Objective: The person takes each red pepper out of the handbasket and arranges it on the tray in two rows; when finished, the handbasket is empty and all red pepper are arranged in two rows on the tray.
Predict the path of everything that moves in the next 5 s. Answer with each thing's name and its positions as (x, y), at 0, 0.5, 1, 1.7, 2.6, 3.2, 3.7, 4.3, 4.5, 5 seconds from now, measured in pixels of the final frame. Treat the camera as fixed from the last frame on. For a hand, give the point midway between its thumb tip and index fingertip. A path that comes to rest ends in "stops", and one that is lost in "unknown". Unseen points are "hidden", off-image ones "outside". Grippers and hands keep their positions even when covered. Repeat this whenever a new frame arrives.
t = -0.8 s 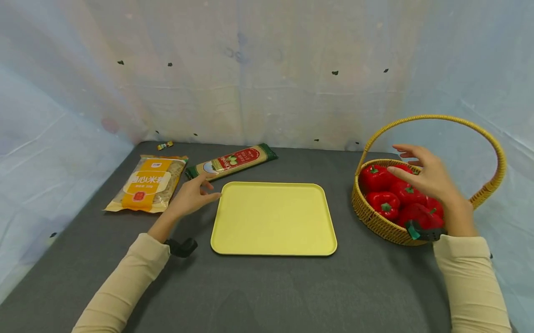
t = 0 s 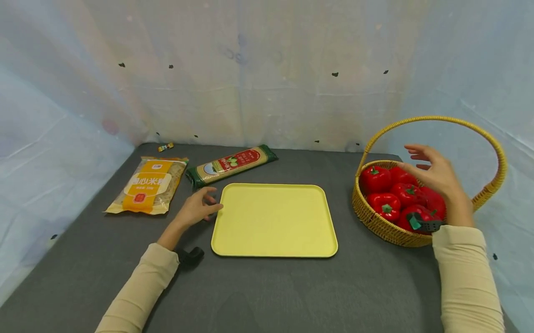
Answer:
red bell pepper: (375, 179) (375, 179) (375, 179) (375, 179) (375, 179) (380, 174) (394, 173) (361, 170) (338, 169) (295, 171)
right hand: (399, 155) (392, 156) (385, 160) (380, 170) (377, 176) (383, 169) (398, 169) (362, 166) (339, 166) (294, 167)

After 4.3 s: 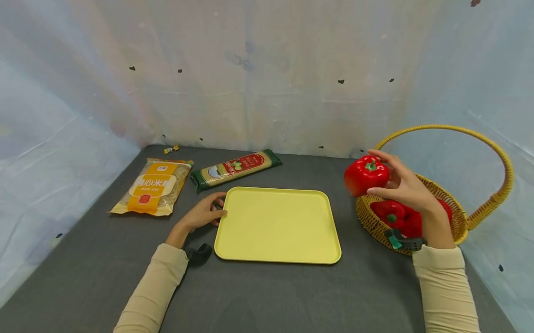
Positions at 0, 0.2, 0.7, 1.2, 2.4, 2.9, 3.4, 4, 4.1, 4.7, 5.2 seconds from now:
red bell pepper: (366, 176) (343, 175) (300, 175) (272, 184) (248, 189) stops
right hand: (367, 172) (344, 172) (299, 171) (266, 180) (245, 185) (244, 185) (246, 183) (246, 182) (247, 182) (257, 176) (282, 174)

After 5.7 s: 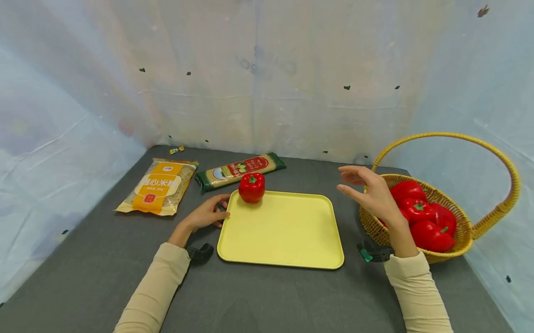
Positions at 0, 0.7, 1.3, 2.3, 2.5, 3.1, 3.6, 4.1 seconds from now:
red bell pepper: (407, 191) (407, 191) (407, 191) (405, 192) (405, 191) (405, 188) (408, 178) (409, 172)
right hand: (338, 180) (401, 165) (417, 162) (417, 181) (415, 184) (413, 181) (417, 170) (415, 162)

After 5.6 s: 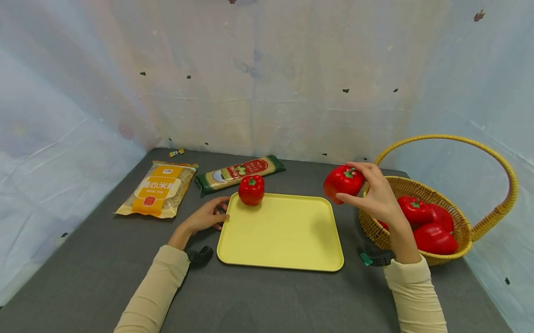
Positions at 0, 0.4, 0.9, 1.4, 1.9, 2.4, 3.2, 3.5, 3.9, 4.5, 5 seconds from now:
red bell pepper: (344, 183) (316, 178) (297, 180) (289, 187) (287, 194) stops
right hand: (340, 180) (312, 175) (297, 176) (288, 184) (286, 191) (287, 190) (289, 188) (293, 185) (306, 181) (345, 189) (390, 191)

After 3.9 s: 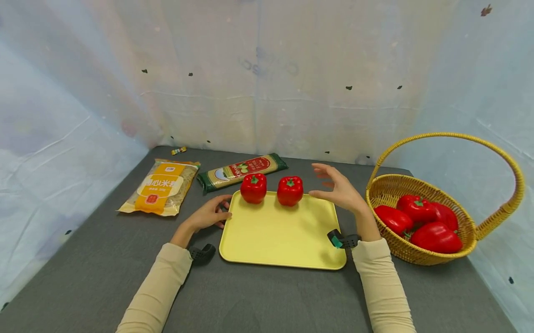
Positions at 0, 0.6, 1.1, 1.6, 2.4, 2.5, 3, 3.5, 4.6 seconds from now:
red bell pepper: (416, 207) (416, 207) (416, 207) (416, 207) (416, 207) (416, 207) (416, 207) (415, 206) (413, 190)
right hand: (308, 179) (348, 187) (394, 190) (415, 179) (413, 184) (412, 187) (409, 196) (409, 200) (416, 188)

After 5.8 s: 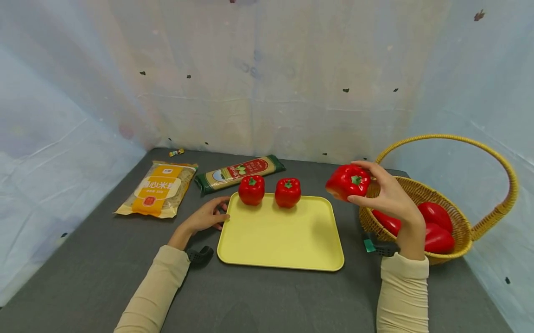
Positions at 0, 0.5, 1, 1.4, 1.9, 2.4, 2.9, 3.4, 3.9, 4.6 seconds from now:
red bell pepper: (348, 182) (329, 187) (323, 192) stops
right hand: (349, 182) (330, 186) (324, 190) (323, 191) (322, 190) (321, 187) (326, 180) (349, 176) (387, 176) (412, 172)

